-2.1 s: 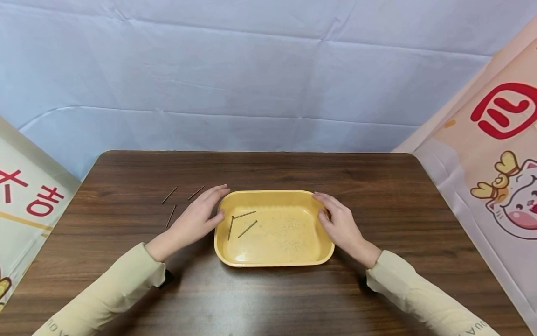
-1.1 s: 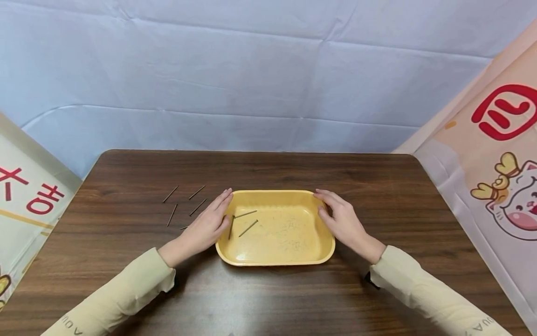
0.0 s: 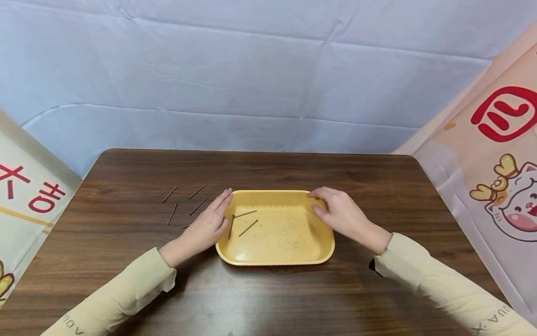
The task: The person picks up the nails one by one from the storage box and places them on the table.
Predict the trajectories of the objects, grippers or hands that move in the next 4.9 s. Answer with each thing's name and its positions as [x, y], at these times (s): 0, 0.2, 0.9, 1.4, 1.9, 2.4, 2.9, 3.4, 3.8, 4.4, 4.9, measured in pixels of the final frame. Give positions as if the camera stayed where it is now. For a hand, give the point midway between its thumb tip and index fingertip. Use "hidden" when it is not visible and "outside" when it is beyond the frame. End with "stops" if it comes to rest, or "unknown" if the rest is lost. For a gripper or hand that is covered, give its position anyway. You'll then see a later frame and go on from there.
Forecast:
right hand: [315, 201] [314, 202] [303, 203] [295, 203] [287, 204] [279, 205] [272, 207] [265, 210] [260, 213] [256, 217] [255, 224]

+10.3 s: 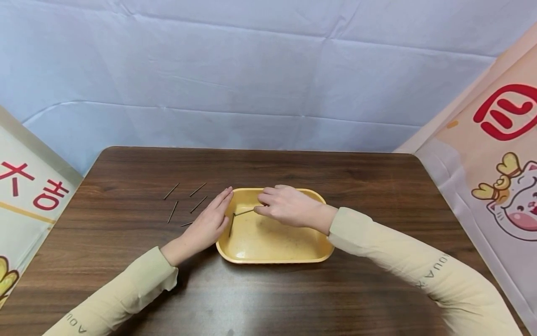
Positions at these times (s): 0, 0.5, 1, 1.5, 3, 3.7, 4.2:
right hand: [269, 206] [279, 202] [289, 199] [299, 198] [325, 189] [336, 184] [340, 183]

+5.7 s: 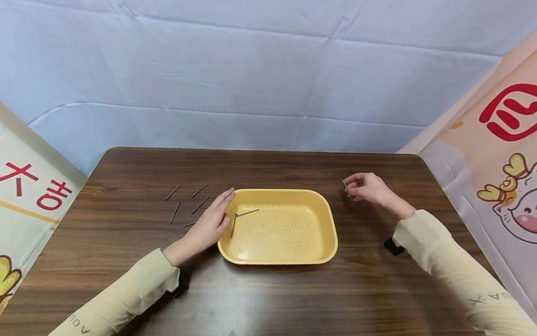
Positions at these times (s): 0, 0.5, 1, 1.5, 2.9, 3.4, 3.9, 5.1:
right hand: [352, 186] [354, 192] [355, 194] [355, 195] [356, 190] [351, 190] [347, 190] [333, 186]

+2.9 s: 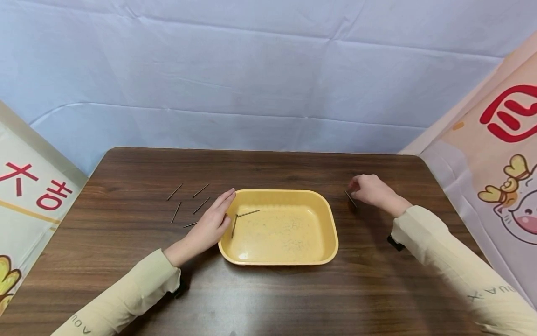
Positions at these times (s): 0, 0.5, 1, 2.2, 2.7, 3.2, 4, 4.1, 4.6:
right hand: [357, 191] [352, 190] [347, 190] [333, 187] [329, 188] [321, 190] [307, 191] [305, 192] [297, 193]

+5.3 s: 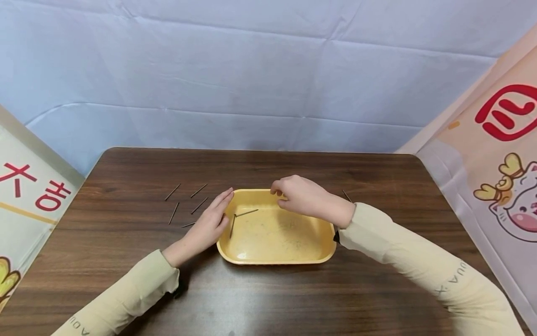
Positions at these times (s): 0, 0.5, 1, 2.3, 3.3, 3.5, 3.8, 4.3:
right hand: [282, 197] [272, 199] [265, 204] [251, 211] [250, 213] stops

